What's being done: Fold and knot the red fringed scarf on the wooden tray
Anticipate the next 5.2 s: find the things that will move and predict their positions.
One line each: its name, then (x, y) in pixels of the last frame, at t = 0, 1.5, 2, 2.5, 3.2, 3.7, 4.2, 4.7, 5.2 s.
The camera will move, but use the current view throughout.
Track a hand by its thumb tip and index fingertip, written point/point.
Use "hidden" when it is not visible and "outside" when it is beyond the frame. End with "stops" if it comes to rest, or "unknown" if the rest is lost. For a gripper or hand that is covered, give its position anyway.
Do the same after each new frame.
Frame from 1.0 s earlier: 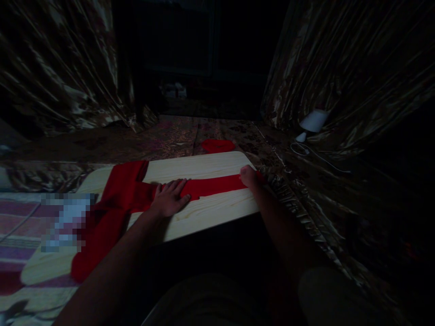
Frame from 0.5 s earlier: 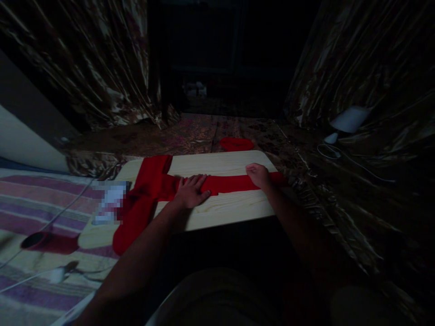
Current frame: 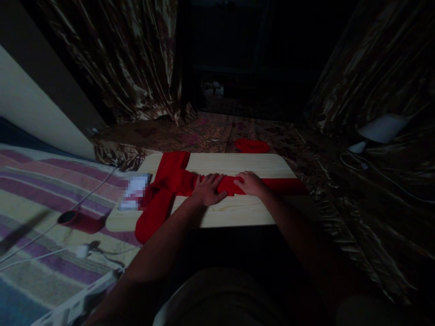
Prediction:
red fringed scarf: (230, 186) (238, 185) (238, 182) (234, 174) (225, 181) (225, 180) (227, 179) (222, 178) (219, 181)
left hand: (228, 192)/(223, 175) (228, 191)/(224, 175) (229, 193)/(223, 174) (224, 179)/(219, 162) (211, 179)/(217, 162) (206, 181)/(212, 166) (202, 179)/(206, 165) (191, 174)/(194, 160) (184, 180)/(186, 173)
right hand: (235, 181)/(236, 178) (266, 185)/(268, 186) (265, 174)/(265, 175) (233, 166)/(234, 165) (224, 174)/(224, 172) (247, 182)/(250, 181) (253, 180)/(255, 180) (254, 182)/(254, 180) (246, 175)/(252, 177)

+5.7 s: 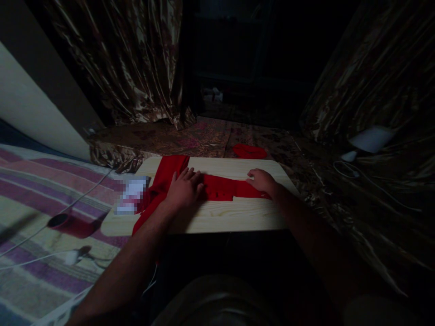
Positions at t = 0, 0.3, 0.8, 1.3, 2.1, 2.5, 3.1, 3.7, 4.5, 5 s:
red fringed scarf: (221, 187) (211, 188) (223, 187) (232, 185) (232, 184) (230, 185) (247, 187) (242, 195) (243, 192) (240, 191)
left hand: (201, 184)/(200, 173) (202, 191)/(198, 178) (219, 192)/(211, 177) (221, 192)/(215, 176) (220, 193)/(214, 176) (219, 194)/(214, 176) (204, 183)/(202, 169) (220, 198)/(217, 180) (211, 193)/(214, 182) (212, 194)/(211, 180)
right hand: (246, 181)/(247, 178) (218, 190)/(217, 176) (229, 193)/(226, 180) (248, 189)/(243, 178) (250, 189)/(244, 177) (248, 191)/(244, 178) (211, 199)/(213, 172) (257, 155)/(255, 154) (259, 174)/(259, 168) (257, 190)/(249, 181)

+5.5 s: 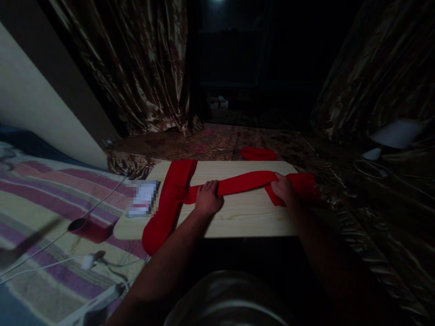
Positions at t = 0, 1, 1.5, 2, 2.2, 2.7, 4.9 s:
red fringed scarf: (251, 179) (250, 179) (253, 166) (251, 166) (251, 168) (259, 157) (239, 176)
left hand: (220, 195)/(217, 180) (213, 186)/(215, 179) (211, 181)/(211, 172) unknown
right hand: (272, 177)/(268, 174) (271, 180)/(268, 180) (279, 171)/(276, 158) (267, 163)/(264, 153) (263, 160)/(260, 156) (268, 151)/(262, 150) (223, 204)/(227, 200)

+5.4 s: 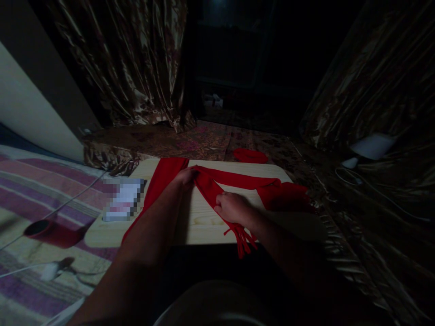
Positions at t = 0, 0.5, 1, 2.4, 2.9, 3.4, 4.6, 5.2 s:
left hand: (200, 169)/(203, 167) (199, 175)/(196, 171) (197, 176)/(195, 173) (198, 177)/(196, 175) (198, 177)/(195, 176) (198, 177)/(196, 176) (199, 178)/(196, 175) (198, 177)/(199, 171)
right hand: (217, 207)/(219, 206) (229, 207)/(224, 206) (229, 214)/(227, 214) (249, 210)/(247, 212) (244, 220)/(242, 221) (246, 226)/(245, 228) (252, 234)/(248, 230) (233, 191)/(227, 186)

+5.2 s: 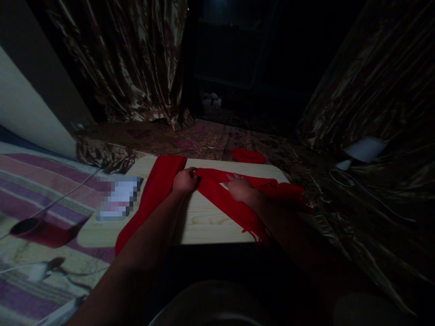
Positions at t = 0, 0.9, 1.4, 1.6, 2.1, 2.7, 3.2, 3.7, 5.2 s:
red fringed scarf: (220, 177) (226, 176) (229, 183) (225, 185) (223, 188) (221, 190) stops
left hand: (196, 176)/(196, 170) (213, 182)/(215, 181) (209, 194)/(214, 188) (195, 198)/(203, 193) (182, 189)/(178, 182) (188, 204)/(182, 194) (189, 205)/(181, 197) (187, 202)/(183, 204) (187, 204)/(184, 204)

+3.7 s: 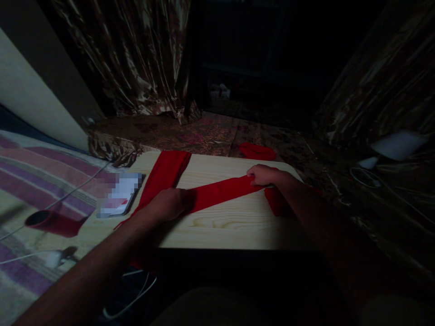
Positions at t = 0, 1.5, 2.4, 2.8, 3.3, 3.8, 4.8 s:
left hand: (189, 202)/(186, 203) (190, 203)/(187, 202) (188, 198)/(184, 199) (189, 199)/(184, 199) (188, 199)/(184, 197) (187, 194)/(186, 186) (212, 213)/(204, 196)
right hand: (254, 184)/(251, 182) (245, 187)/(241, 185) (244, 181)/(240, 181) (241, 181)/(239, 180) (244, 177)/(253, 174) (252, 167)/(253, 164) unknown

